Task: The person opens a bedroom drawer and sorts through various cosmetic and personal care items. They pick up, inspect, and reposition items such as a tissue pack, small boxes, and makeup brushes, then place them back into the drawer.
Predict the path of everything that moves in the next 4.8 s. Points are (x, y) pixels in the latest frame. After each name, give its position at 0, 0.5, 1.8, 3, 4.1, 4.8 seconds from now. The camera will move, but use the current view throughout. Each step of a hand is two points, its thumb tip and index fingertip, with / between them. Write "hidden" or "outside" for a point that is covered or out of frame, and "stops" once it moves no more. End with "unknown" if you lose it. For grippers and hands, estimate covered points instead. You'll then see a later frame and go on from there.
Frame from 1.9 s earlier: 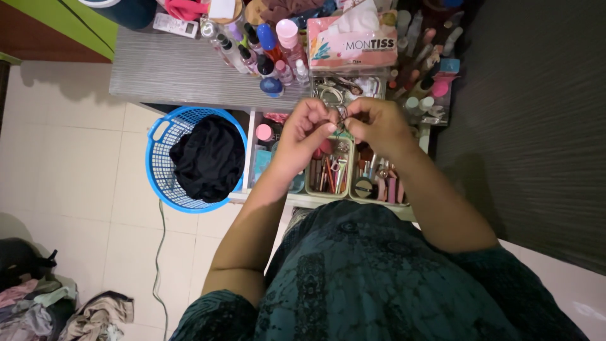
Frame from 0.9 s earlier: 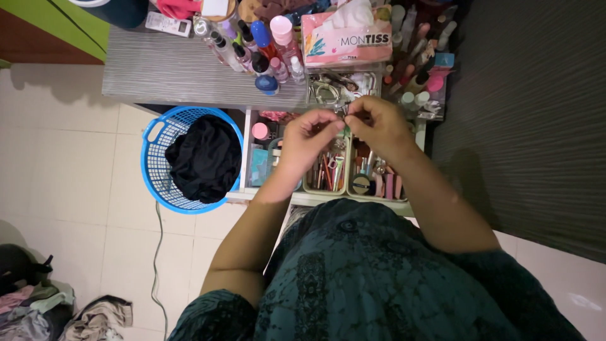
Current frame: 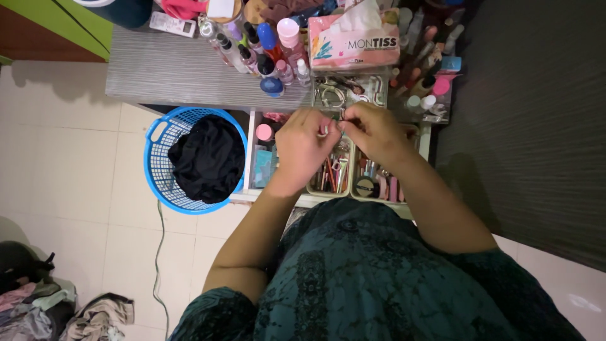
small silver jewelry piece: (341, 117) (341, 116) (345, 111) (361, 132) hidden hidden
left hand: (332, 122)/(324, 133) (327, 120)/(320, 126) (336, 113)/(331, 109) (359, 140)/(360, 127) (345, 98)/(347, 98) (343, 107)/(344, 100)
right hand: (343, 128)/(344, 124) (343, 128)/(345, 123) (352, 120)/(354, 119) (368, 117)/(371, 125) (378, 99)/(380, 97) (377, 106)/(379, 102)

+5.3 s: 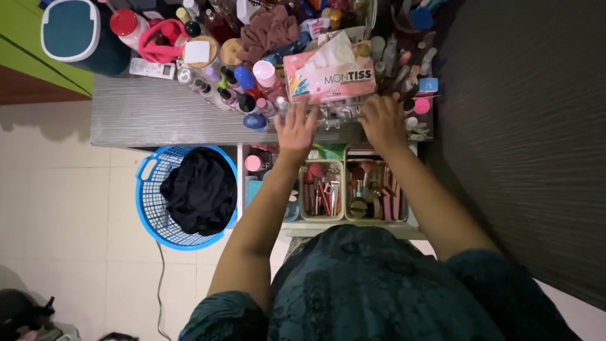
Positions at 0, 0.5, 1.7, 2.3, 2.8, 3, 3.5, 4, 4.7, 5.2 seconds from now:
clear acrylic jewelry drawer: (329, 114) (333, 106) (342, 133) stops
white card of hair clips: hidden hidden hidden (343, 110) (322, 174) (315, 183) (323, 207) (307, 184) (329, 177) (340, 178)
left hand: (314, 112)/(316, 105) (310, 106)/(312, 103) (270, 190)/(260, 174) (313, 162)/(309, 148) (302, 170)/(303, 162) (297, 171)/(300, 166) (300, 205)/(300, 196) (305, 213)/(306, 187) (328, 196)/(337, 196) (336, 198)/(338, 207)
right hand: (357, 117)/(363, 109) (362, 107)/(379, 97) (340, 19)/(346, 13) (354, 114)/(356, 108) (333, 178)/(332, 172) (326, 186)/(322, 179) (344, 187)/(346, 177) (315, 196)/(318, 183) (329, 203)/(340, 184) (336, 200)/(352, 189)

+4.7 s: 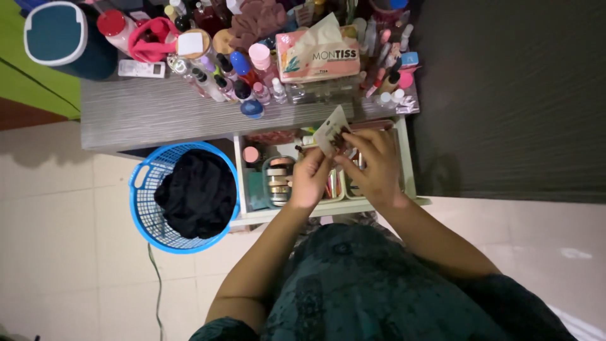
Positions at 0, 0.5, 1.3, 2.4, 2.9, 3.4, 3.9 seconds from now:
white card of hair clips: (331, 134) (343, 132) (335, 126) (332, 129) (331, 114) (327, 105) (327, 102)
left hand: (332, 156)/(340, 154) (340, 154)/(343, 163) (337, 151)/(344, 157) (332, 154)/(338, 145) (330, 138)/(331, 121) (326, 129)/(325, 111) (322, 122)/(323, 110)
right hand: (335, 157)/(344, 136) (341, 151)/(355, 138) (353, 137)/(353, 133) (340, 145)/(344, 130) (341, 133)/(342, 125) (334, 128)/(345, 117) (348, 110)/(351, 98)

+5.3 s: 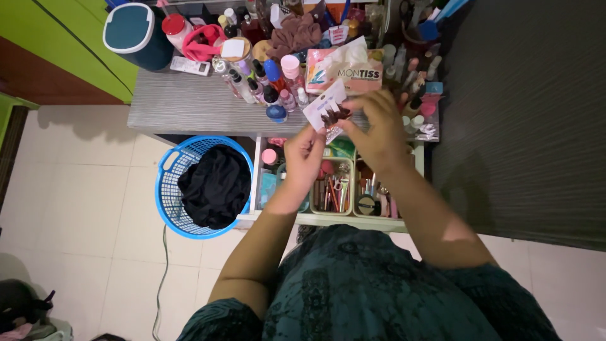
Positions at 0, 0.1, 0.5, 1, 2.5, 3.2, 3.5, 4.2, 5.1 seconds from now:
white card of hair clips: (329, 111) (327, 110) (326, 110) (331, 115) (335, 119) (330, 117) (330, 115) (328, 122) (328, 129)
left hand: (320, 133)/(327, 127) (320, 134)/(326, 127) (323, 133)/(331, 133) (321, 131)/(326, 121) (322, 137)/(327, 127) (319, 135)/(325, 126) (321, 133)/(325, 124) (318, 139)/(323, 129) (316, 146)/(321, 137)
right hand: (337, 121)/(345, 107) (335, 119)/(344, 108) (332, 122)/(343, 106) (352, 127)/(353, 120) (356, 137)/(357, 131) (358, 137)/(361, 129) (347, 148)/(343, 139) (348, 156)/(343, 145) (348, 148)/(347, 140)

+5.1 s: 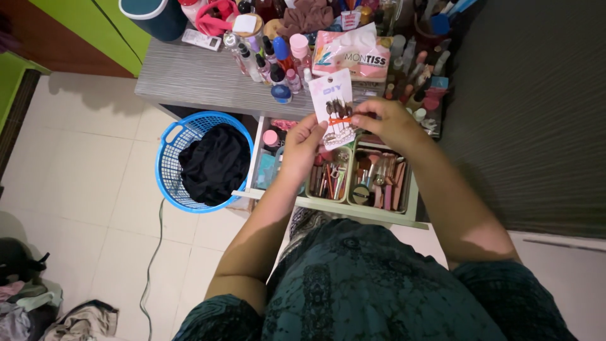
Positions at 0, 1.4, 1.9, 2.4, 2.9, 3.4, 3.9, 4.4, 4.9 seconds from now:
white card of hair clips: (334, 109) (354, 144) (351, 138) (347, 137) (345, 129) (349, 128) (341, 118) (343, 117) (336, 146)
left hand: (321, 125)/(327, 117) (347, 152)/(346, 152) (344, 143)/(343, 143) (340, 143)/(339, 144) (337, 139)/(337, 139) (340, 140)/(340, 141) (334, 129)/(334, 131) (339, 131)/(338, 130) (327, 153)/(327, 149)
right hand: (353, 129)/(353, 121) (369, 159)/(372, 154) (363, 160)/(365, 152) (361, 152)/(362, 145) (365, 142)/(366, 134) (362, 138)/(366, 134) (345, 135)/(357, 122) (350, 127)/(358, 116) (355, 160)/(351, 157)

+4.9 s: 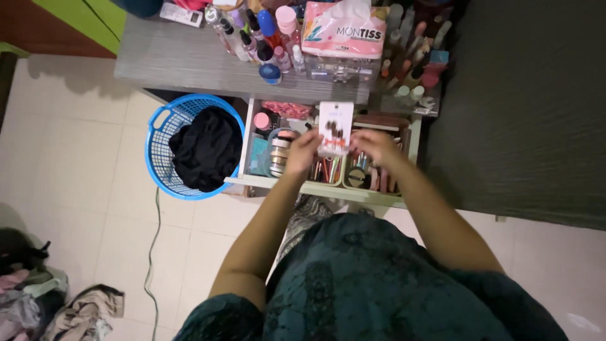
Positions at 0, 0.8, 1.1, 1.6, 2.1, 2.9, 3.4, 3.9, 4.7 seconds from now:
white card of hair clips: (334, 128) (295, 117) (300, 119) (330, 133) (359, 130) hidden hidden hidden hidden
left hand: (326, 137)/(325, 132) (284, 130)/(280, 123) (290, 118)/(286, 114) (318, 135)/(314, 123) (346, 127)/(336, 122) (354, 117)/(349, 121) (362, 115)/(357, 119) (368, 120)/(357, 108) (282, 181)/(257, 178)
right hand: (355, 142)/(351, 139) (391, 177)/(390, 176) (404, 197)/(400, 199) (408, 200)/(401, 202) (405, 203)/(398, 205) (423, 214)/(415, 216) (416, 212)/(409, 216) (400, 203)/(398, 205) (389, 188)/(387, 186)

